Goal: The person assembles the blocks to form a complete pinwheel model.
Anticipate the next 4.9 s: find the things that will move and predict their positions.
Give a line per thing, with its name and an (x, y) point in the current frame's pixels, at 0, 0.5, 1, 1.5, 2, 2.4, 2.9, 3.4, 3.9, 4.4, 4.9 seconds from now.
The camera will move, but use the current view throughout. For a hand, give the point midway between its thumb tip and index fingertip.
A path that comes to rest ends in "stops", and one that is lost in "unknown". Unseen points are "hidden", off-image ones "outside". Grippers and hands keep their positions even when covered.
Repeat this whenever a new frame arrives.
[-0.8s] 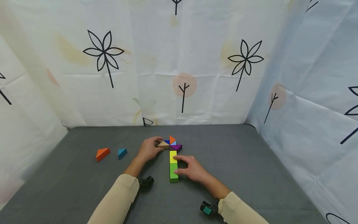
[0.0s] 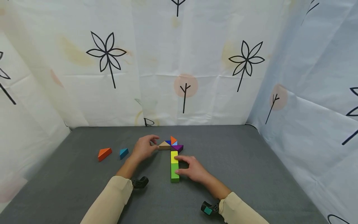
small teal triangular block: (124, 153) (124, 153) (124, 153) (124, 153) (124, 153) (124, 153) (124, 152) (126, 153) (134, 151) (146, 149) (159, 152)
left hand: (158, 143) (158, 145) (155, 144) (146, 143) (138, 145) (130, 148) (125, 153) (124, 154) (132, 152) (145, 150) (158, 153)

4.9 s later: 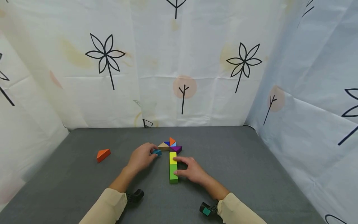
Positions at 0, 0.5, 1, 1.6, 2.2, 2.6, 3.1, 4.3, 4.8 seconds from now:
small teal triangular block: (157, 152) (162, 154) (165, 153) stops
left hand: (156, 154) (162, 154) (164, 154) (163, 156) (164, 154) (164, 153) (163, 151) (127, 144) (115, 147)

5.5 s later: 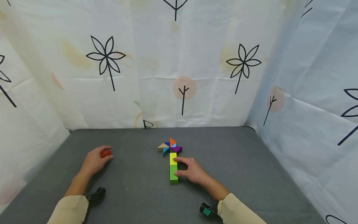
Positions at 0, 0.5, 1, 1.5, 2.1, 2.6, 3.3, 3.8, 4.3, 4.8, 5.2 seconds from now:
large orange triangular block: (106, 154) (106, 153) (111, 149) (119, 147) (133, 149) (144, 153) (156, 158) (159, 161) (158, 162) (158, 162) (164, 161)
left hand: (109, 153) (106, 154) (113, 149) (121, 147) (136, 150) (147, 155) (159, 160) (162, 162) (155, 161) (156, 167) (163, 168)

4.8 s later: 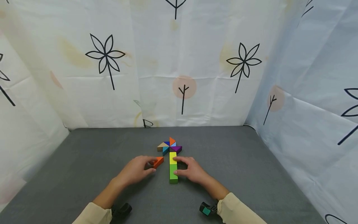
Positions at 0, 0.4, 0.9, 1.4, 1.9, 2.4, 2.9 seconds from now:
large orange triangular block: (158, 162) (164, 160) (167, 159) (167, 157) (167, 153) (167, 153) hidden
left hand: (156, 166) (163, 167) (167, 168) (167, 165) (167, 161) (167, 160) unknown

